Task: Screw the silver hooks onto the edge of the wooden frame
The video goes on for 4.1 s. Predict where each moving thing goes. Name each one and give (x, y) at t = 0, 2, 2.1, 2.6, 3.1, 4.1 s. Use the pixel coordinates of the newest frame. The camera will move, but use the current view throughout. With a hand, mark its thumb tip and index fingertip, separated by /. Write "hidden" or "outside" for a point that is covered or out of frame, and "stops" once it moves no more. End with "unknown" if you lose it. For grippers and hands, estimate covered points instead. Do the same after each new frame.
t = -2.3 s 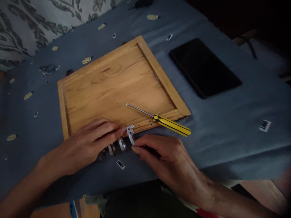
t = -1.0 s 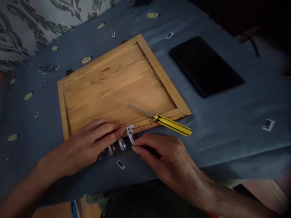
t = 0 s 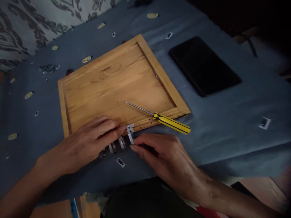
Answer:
right hand: (132, 144)/(133, 153) (152, 134)/(134, 127) stops

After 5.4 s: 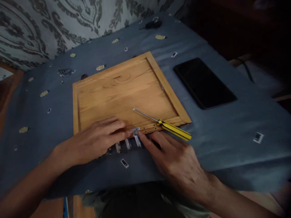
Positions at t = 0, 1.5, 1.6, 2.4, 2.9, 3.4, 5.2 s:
left hand: (119, 135)/(132, 135) (128, 134)/(135, 134) (131, 135)/(135, 133) (136, 129)/(141, 127) (130, 135)/(133, 134) (129, 133)/(134, 137) (123, 135)/(132, 141)
right hand: (156, 142)/(139, 133) (99, 99)/(96, 106) (86, 94)/(86, 98) unknown

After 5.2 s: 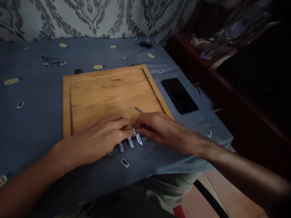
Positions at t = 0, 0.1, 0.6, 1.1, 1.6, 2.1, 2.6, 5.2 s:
yellow and black screwdriver: (140, 111) (140, 111) (140, 111) (140, 111) (140, 111) (140, 111) (168, 119) (158, 120)
small metal screw: (134, 130) (134, 130) (135, 128) (135, 129) (134, 130) (136, 130) (136, 130) (138, 137)
right hand: (135, 128)/(137, 133) (135, 128)/(137, 132) (134, 123)/(138, 129) (138, 131)/(130, 132) (137, 130)/(133, 133) (165, 136)/(163, 121) (178, 125)/(175, 120) (162, 117)/(165, 108)

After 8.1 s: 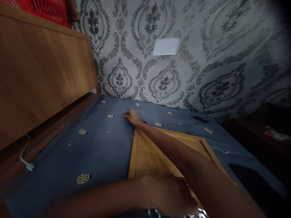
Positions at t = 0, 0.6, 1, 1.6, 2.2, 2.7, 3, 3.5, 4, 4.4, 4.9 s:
small metal screw: hidden hidden (218, 215) outside outside outside outside outside outside outside outside
left hand: (199, 215)/(199, 210) (195, 211)/outside (186, 206)/outside (183, 208)/outside (183, 208)/outside (183, 212)/outside (182, 210)/outside (185, 210)/outside (190, 212)/outside (189, 208)/outside (190, 207)/outside
right hand: (123, 115)/(125, 113) (158, 134)/(160, 135) (216, 216)/(215, 215) outside outside outside outside outside outside outside outside

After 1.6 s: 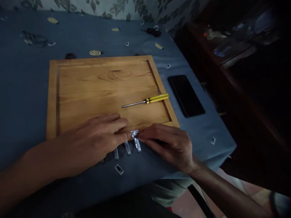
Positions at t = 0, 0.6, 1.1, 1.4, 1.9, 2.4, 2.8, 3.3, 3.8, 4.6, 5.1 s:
left hand: (117, 139)/(131, 143) (117, 138)/(130, 143) (118, 140)/(133, 141) (118, 139)/(134, 141) (119, 138)/(133, 140) (122, 139)/(132, 141) (121, 136)/(131, 142) (121, 135)/(131, 145) (121, 135)/(128, 146) (126, 136)/(126, 146) (125, 136)/(126, 147)
right hand: (141, 139)/(138, 140) (141, 142)/(135, 139) (142, 141)/(134, 140) (142, 141)/(136, 141) (144, 140)/(138, 141) (141, 140)/(138, 140) (142, 140)/(137, 141) (143, 139)/(138, 141) (141, 139)/(137, 141) (142, 141)/(138, 145) (142, 140)/(139, 147)

